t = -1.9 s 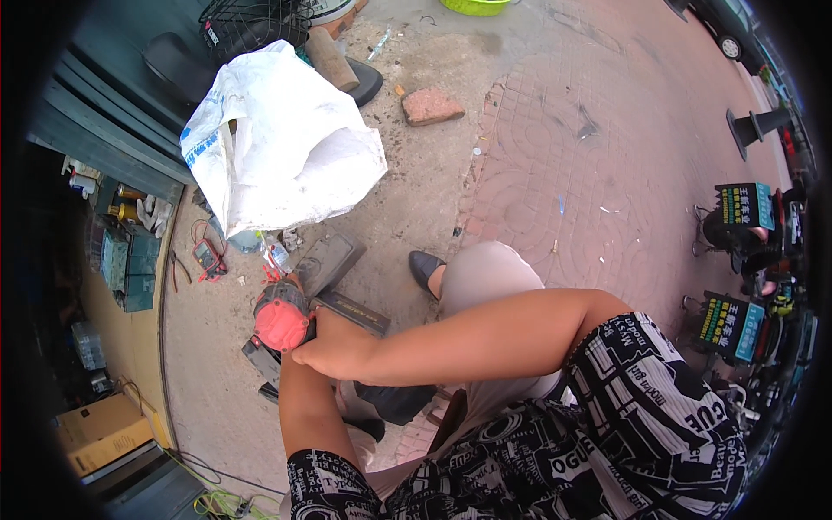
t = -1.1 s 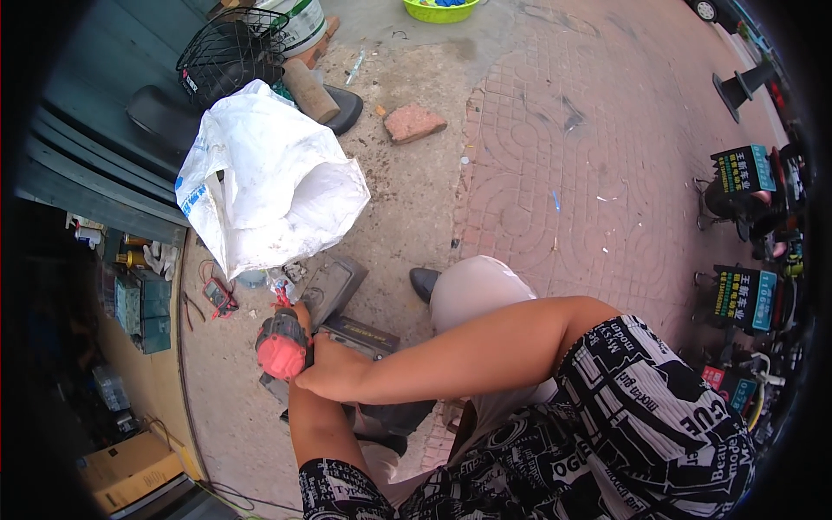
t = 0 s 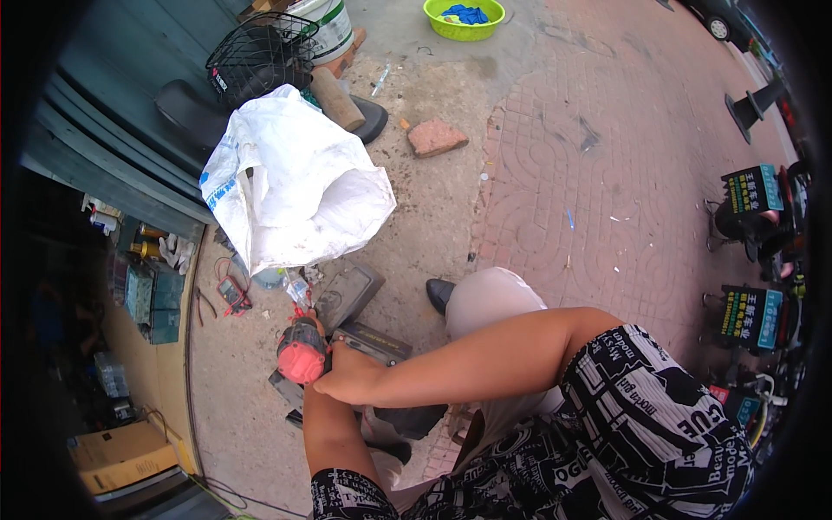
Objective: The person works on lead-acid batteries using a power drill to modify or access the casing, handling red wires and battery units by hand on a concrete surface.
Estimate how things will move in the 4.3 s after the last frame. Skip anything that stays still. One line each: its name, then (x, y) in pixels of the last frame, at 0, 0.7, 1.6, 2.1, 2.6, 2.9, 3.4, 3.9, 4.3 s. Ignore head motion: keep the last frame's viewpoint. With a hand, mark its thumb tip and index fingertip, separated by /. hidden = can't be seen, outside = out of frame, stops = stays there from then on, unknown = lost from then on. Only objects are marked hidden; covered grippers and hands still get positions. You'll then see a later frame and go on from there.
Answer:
red and black cordless drill: (306, 363) (316, 349) (342, 333) (339, 338) stops
bundle of red and white wires: (300, 308) hidden (318, 310) stops
left hand: (304, 321)/(309, 323) (315, 313)/(319, 314) (327, 308)/(331, 311) stops
right hand: (320, 383)/(338, 356) (327, 369)/(340, 353) (320, 332)/(331, 334) (317, 338)/(328, 338) stops

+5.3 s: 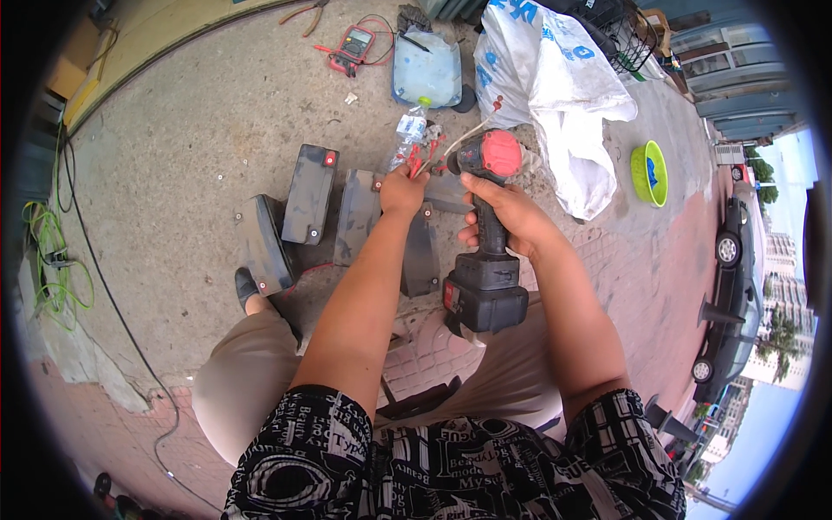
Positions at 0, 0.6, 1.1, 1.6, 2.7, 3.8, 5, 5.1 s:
red and black cordless drill: (490, 214) (494, 210) (499, 214) (488, 221) (472, 230) (496, 290) (507, 305) (507, 309)
bundle of red and white wires: (417, 164) (420, 163) (421, 164) (418, 163) (399, 167) (276, 136) (260, 143) (258, 140)
left hand: (426, 174)/(417, 174) (428, 173)/(419, 172) (428, 174)/(417, 174) (426, 172)/(419, 174) (412, 168)/(408, 173) (306, 153)/(306, 135) (302, 145)/(308, 130) (290, 140)/(297, 124)
right hand: (468, 176)/(470, 200) (469, 169)/(477, 194) (469, 179)/(481, 199) (456, 199)/(468, 215) (438, 218)/(452, 240) (484, 324)/(468, 319) (483, 328)/(486, 327) (483, 335)/(486, 325)

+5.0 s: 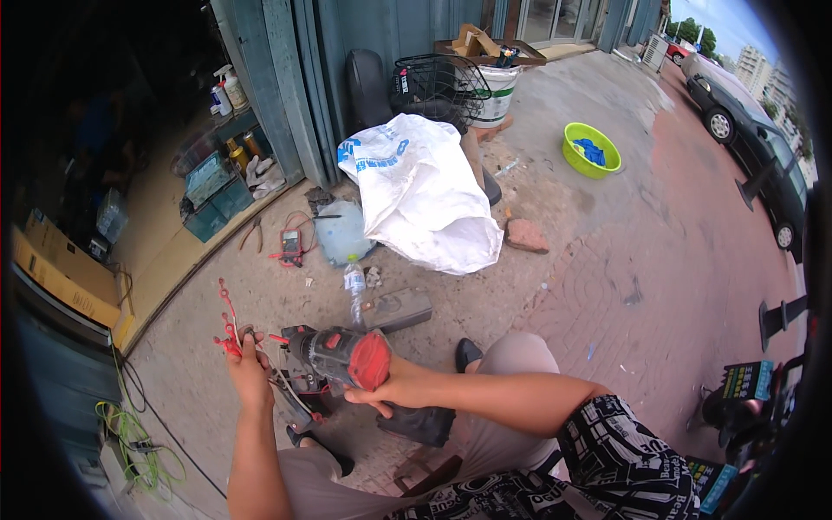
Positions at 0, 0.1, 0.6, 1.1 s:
red and black cordless drill: (368, 374) (370, 377) (384, 359) (377, 374)
bundle of red and white wires: (234, 341) (232, 340) (215, 350) (215, 361)
left hand: (252, 335)/(255, 326) (245, 335)/(248, 326) (228, 346)/(235, 338) (226, 359)/(233, 352)
right hand: (347, 393)/(364, 393) (350, 397)/(364, 392) (360, 374)/(366, 360) (355, 384)/(365, 373)

